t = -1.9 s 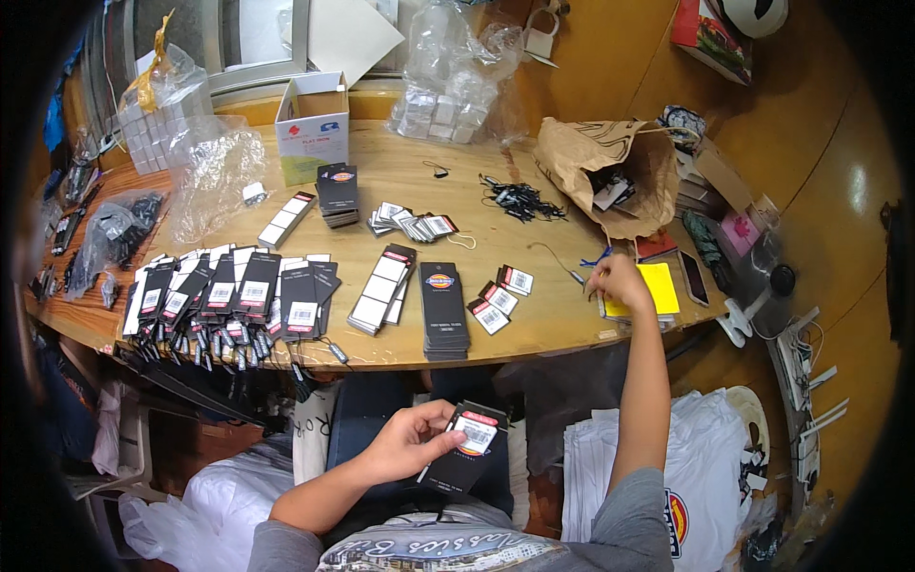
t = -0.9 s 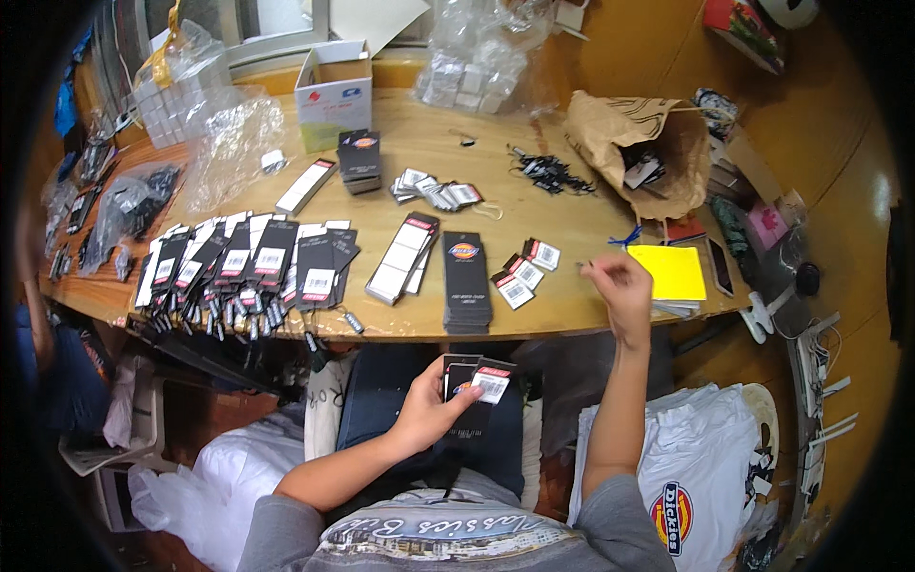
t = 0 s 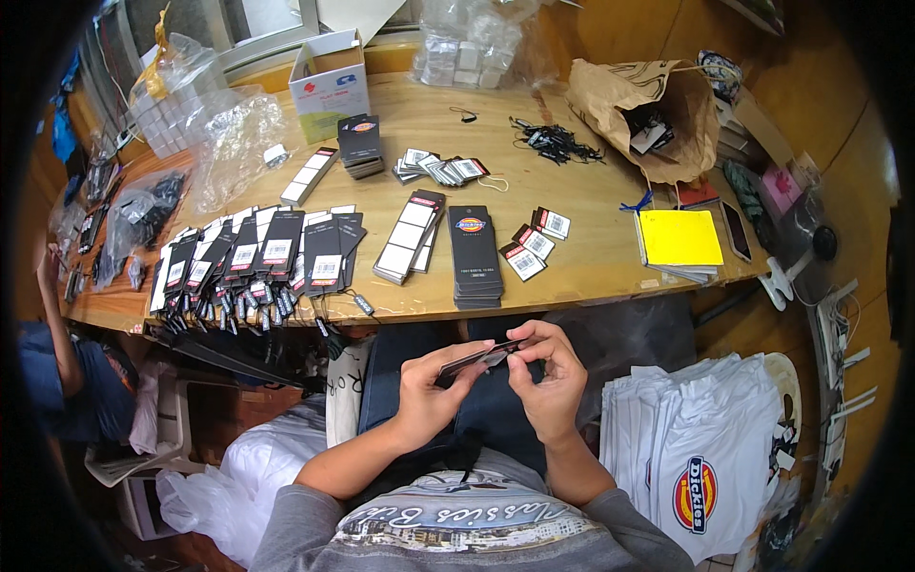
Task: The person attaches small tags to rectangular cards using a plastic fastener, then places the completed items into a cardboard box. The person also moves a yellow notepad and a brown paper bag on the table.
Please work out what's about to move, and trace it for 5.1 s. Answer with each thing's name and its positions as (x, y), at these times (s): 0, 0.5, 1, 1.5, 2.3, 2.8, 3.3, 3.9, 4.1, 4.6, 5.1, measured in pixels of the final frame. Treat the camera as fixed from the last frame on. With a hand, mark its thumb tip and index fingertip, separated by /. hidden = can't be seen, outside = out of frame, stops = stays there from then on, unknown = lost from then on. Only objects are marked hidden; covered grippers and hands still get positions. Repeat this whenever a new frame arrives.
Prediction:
bunch of black and white hang tags with barcode label: (480, 359) (483, 366) (480, 376) (482, 368) (496, 388) (489, 376) (490, 380) (468, 395) (471, 392) (461, 406) (478, 397)
black string fastener: (513, 355) (515, 361) (512, 358) (509, 366) (513, 373) (501, 382) (500, 382) (482, 391) (482, 388) (469, 390) (460, 371)
left hand: (479, 368)/(485, 342) (484, 371)/(489, 351) (478, 376)/(498, 357) (468, 375)/(471, 343) (472, 393)/(501, 366) (467, 371)/(479, 356) (469, 387)/(483, 370) (469, 382)/(474, 377) (475, 383)/(475, 378) (453, 364)/(461, 377) (407, 346)/(417, 349)
right hand: (508, 360)/(520, 355) (507, 369)/(521, 363) (507, 366)/(517, 360) (509, 371)/(521, 367) (510, 378)/(522, 375) (497, 385)/(515, 381) (495, 385)/(511, 380) (477, 392)/(492, 386) (478, 390)/(493, 383) (483, 404)/(481, 396) (497, 385)/(494, 370)

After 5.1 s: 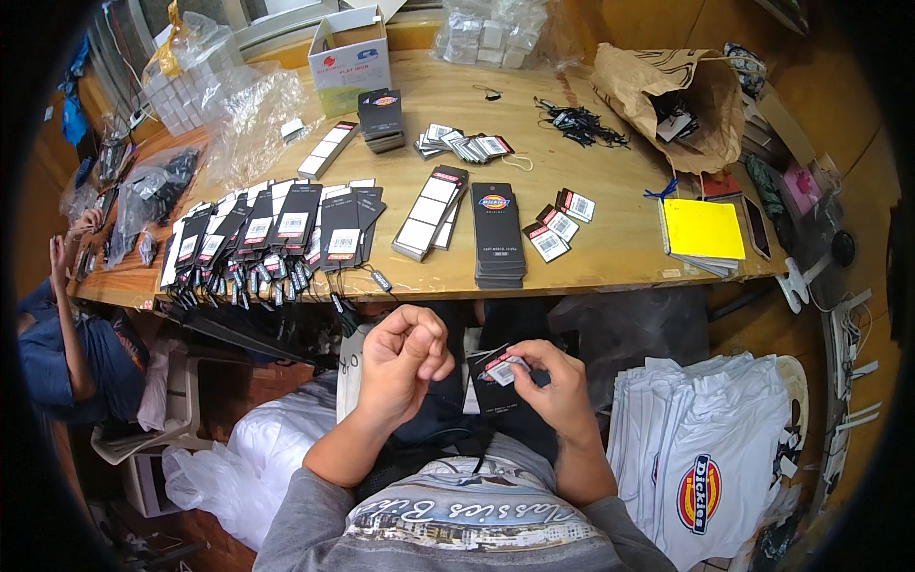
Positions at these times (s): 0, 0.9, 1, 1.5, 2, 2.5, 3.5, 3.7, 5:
bunch of black and white hang tags with barcode label: (495, 380) (503, 388) (498, 389) (475, 373) (477, 371) (464, 375) (470, 378) (472, 384) (343, 225)
black string fastener: (479, 353) (496, 359) (493, 357) (512, 367) (517, 366) (517, 375) (514, 378) (507, 388) (374, 283)
left hand: (426, 325)/(436, 329) (453, 350)/(448, 352) (454, 349)/(447, 352) (466, 354)/(467, 347) (481, 361)/(495, 351) (492, 380)/(489, 339) (504, 390)/(495, 341) (501, 409)/(496, 326) (328, 239)/(334, 230)
right hand: (515, 369)/(513, 353) (521, 369)/(522, 356) (517, 369)/(519, 356) (516, 371)/(514, 359) (528, 366)/(518, 356) (530, 365)/(519, 364) (527, 358)/(523, 370) (514, 364)/(510, 378) (400, 383)/(394, 371)

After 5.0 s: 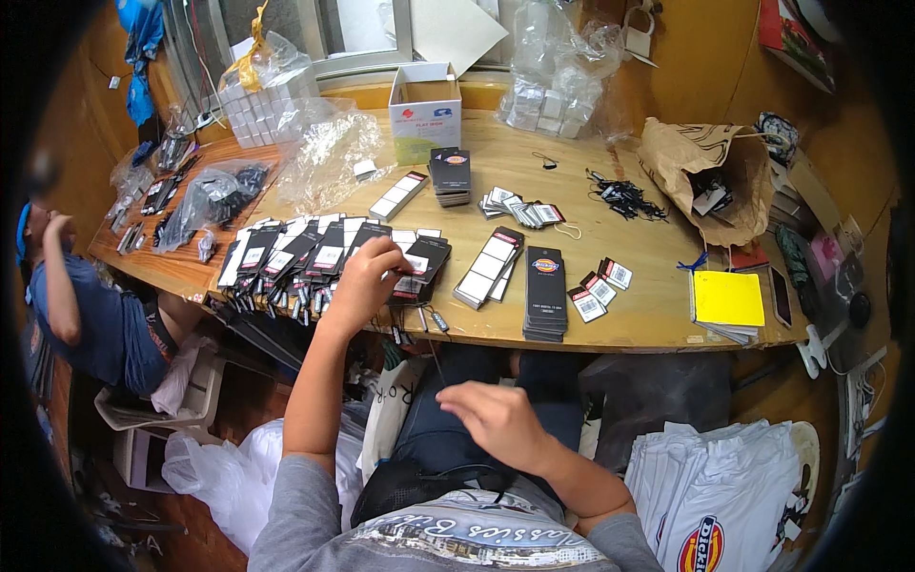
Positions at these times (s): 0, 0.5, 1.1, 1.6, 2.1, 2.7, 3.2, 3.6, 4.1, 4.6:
black Dickies card: (545, 287) (545, 287) (552, 269) (553, 263) (552, 336) (554, 351) (553, 365) (570, 391) (577, 401) (576, 411)
white label card with red stripe: (488, 265) (488, 265) (491, 256) (532, 272) (535, 356) hidden hidden hidden hidden hidden
small barcode tag: (615, 273) (615, 273) (615, 273) (615, 273) (619, 269) (551, 349) (549, 366) (564, 386) (571, 397) (571, 406)
left hand: (398, 276)/(406, 269) (477, 272)/(496, 223) (493, 248)/(504, 207) (537, 236)/(530, 223) (532, 318)/(520, 309) (523, 341)/(510, 329) (523, 359)/(512, 347) (542, 375)/(535, 360) (553, 384)/(548, 370) (553, 391)/(551, 376)
right hand: (449, 409)/(446, 397) (558, 299)/(554, 246) (552, 271)/(555, 226) (588, 236)/(591, 224) (625, 270)/(632, 265) (651, 228)/(653, 225) (653, 223)/(655, 226) (689, 250)/(688, 253) (685, 327)/(687, 321) (655, 275)/(663, 277)

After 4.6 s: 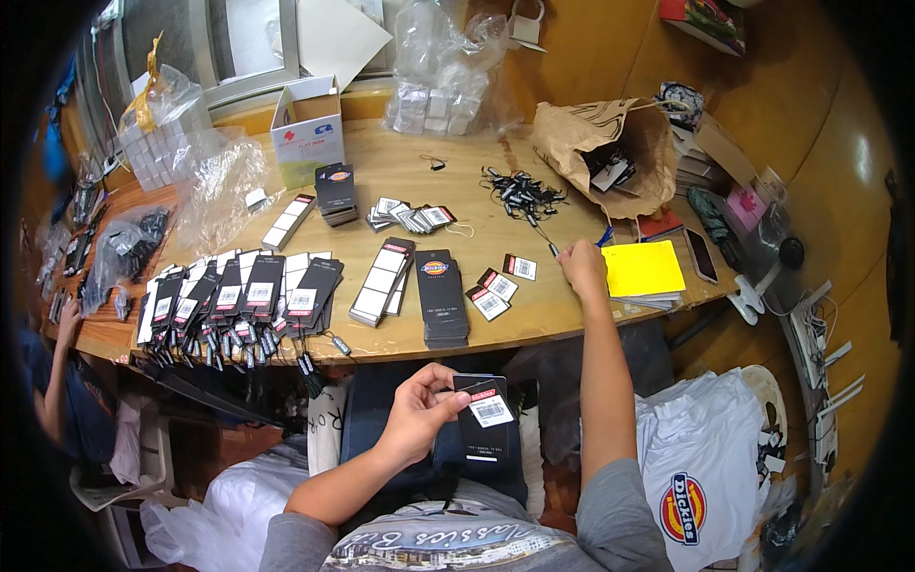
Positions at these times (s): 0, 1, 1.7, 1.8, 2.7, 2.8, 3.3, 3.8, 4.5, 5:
black Dickies card: (485, 418) (484, 462) (464, 469) (460, 471) (427, 439) (435, 426) (419, 406) (428, 411) (439, 405) (451, 410)
small barcode tag: (489, 408) (505, 454) (481, 466) (475, 468) (439, 428) (447, 415) (438, 408) (443, 407) (451, 409) (457, 406)
black string fastener: (552, 249) (519, 370) (542, 356) (546, 355) (567, 382) (512, 398) (451, 409) stops
left hand: (466, 397)/(461, 381) (500, 435)/(504, 425) (477, 447)/(485, 439) (472, 452)/(476, 443) (428, 413)/(423, 409) (429, 407)/(423, 400) (429, 404)/(416, 389) (434, 415)/(427, 405) (424, 415)/(426, 396) (421, 428)/(439, 408)
right hand: (558, 258)/(568, 258) (517, 392)/(515, 371) (545, 377)/(544, 360) (553, 371)/(551, 357) (571, 376)/(574, 364) (516, 401)/(516, 392) (449, 417)/(454, 412) (448, 417)/(455, 416) (458, 413)/(466, 410) (459, 413)/(465, 411)

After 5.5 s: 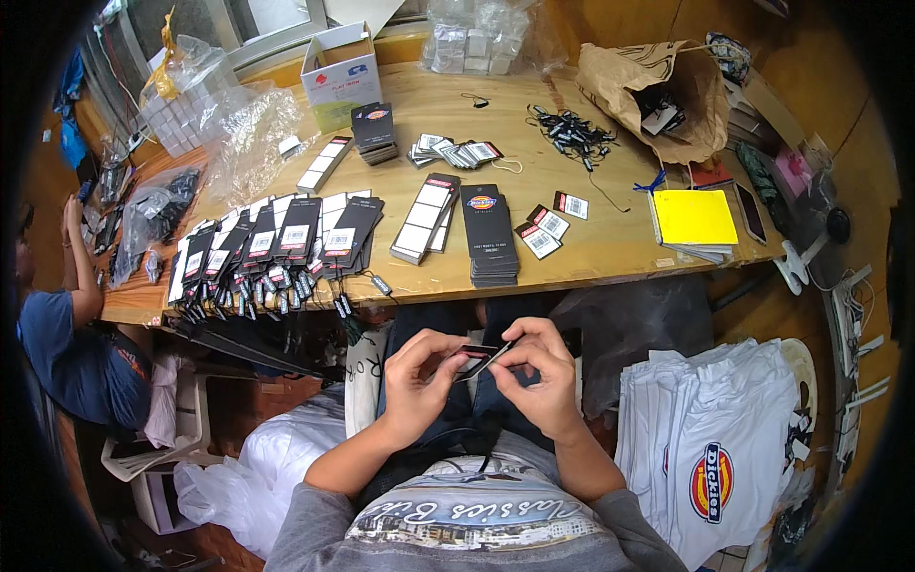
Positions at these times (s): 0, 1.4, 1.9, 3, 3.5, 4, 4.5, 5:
black Dickies card: (486, 359) (471, 378) (500, 373) (469, 383) (464, 391) (469, 393) (467, 411) (438, 439)
small barcode tag: (493, 357) (468, 377) (493, 370) hidden hidden hidden hidden hidden
black string fastener: (493, 365) (455, 366) (472, 365) (509, 362) (499, 374) (471, 382) (478, 394) (488, 343)
left hand: (459, 357)/(465, 344) (444, 351)/(443, 348) (432, 343)/(437, 341) (490, 380)/(481, 355) (489, 383)/(478, 353) (478, 389)/(460, 350) (467, 412)/(477, 407) (449, 398)/(470, 369)
right hand: (495, 369)/(504, 362) (481, 379)/(478, 360) (513, 374)/(512, 365) (520, 357)/(512, 355) (510, 363)/(502, 363) (487, 374)/(481, 375) (509, 386)/(506, 383) (504, 312)/(490, 320)

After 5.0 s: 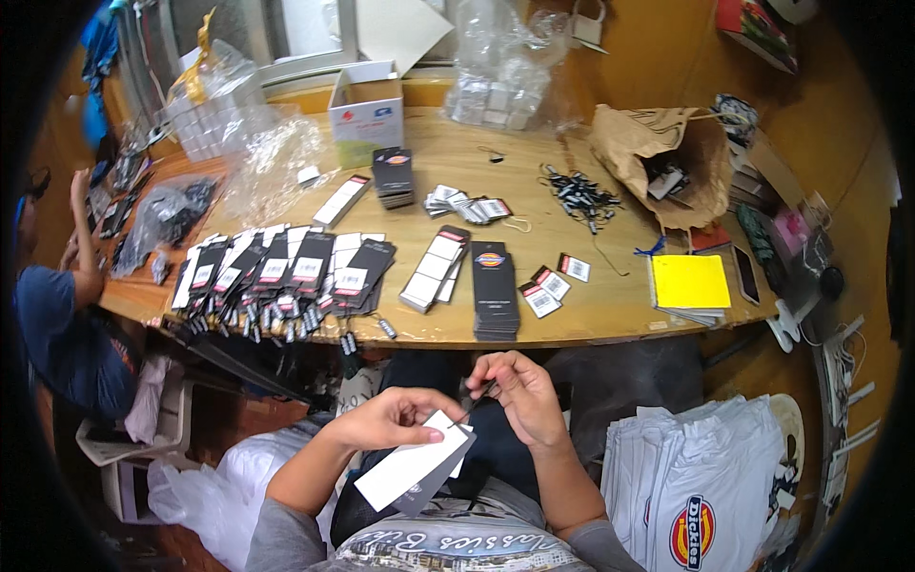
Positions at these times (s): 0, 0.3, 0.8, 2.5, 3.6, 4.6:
black Dickies card: (430, 476) (425, 466) (353, 277) (342, 267) stops
black string fastener: (483, 392) (480, 380) (390, 309) (383, 330) stops
left hand: (443, 440)/(465, 415) (432, 431)/(449, 402) (329, 281)/(331, 272) unknown
right hand: (502, 365)/(488, 371) (493, 360)/(485, 365) (458, 368)/(448, 362) (458, 507)/(456, 527) (470, 410)/(466, 389) (489, 449)/(478, 434)

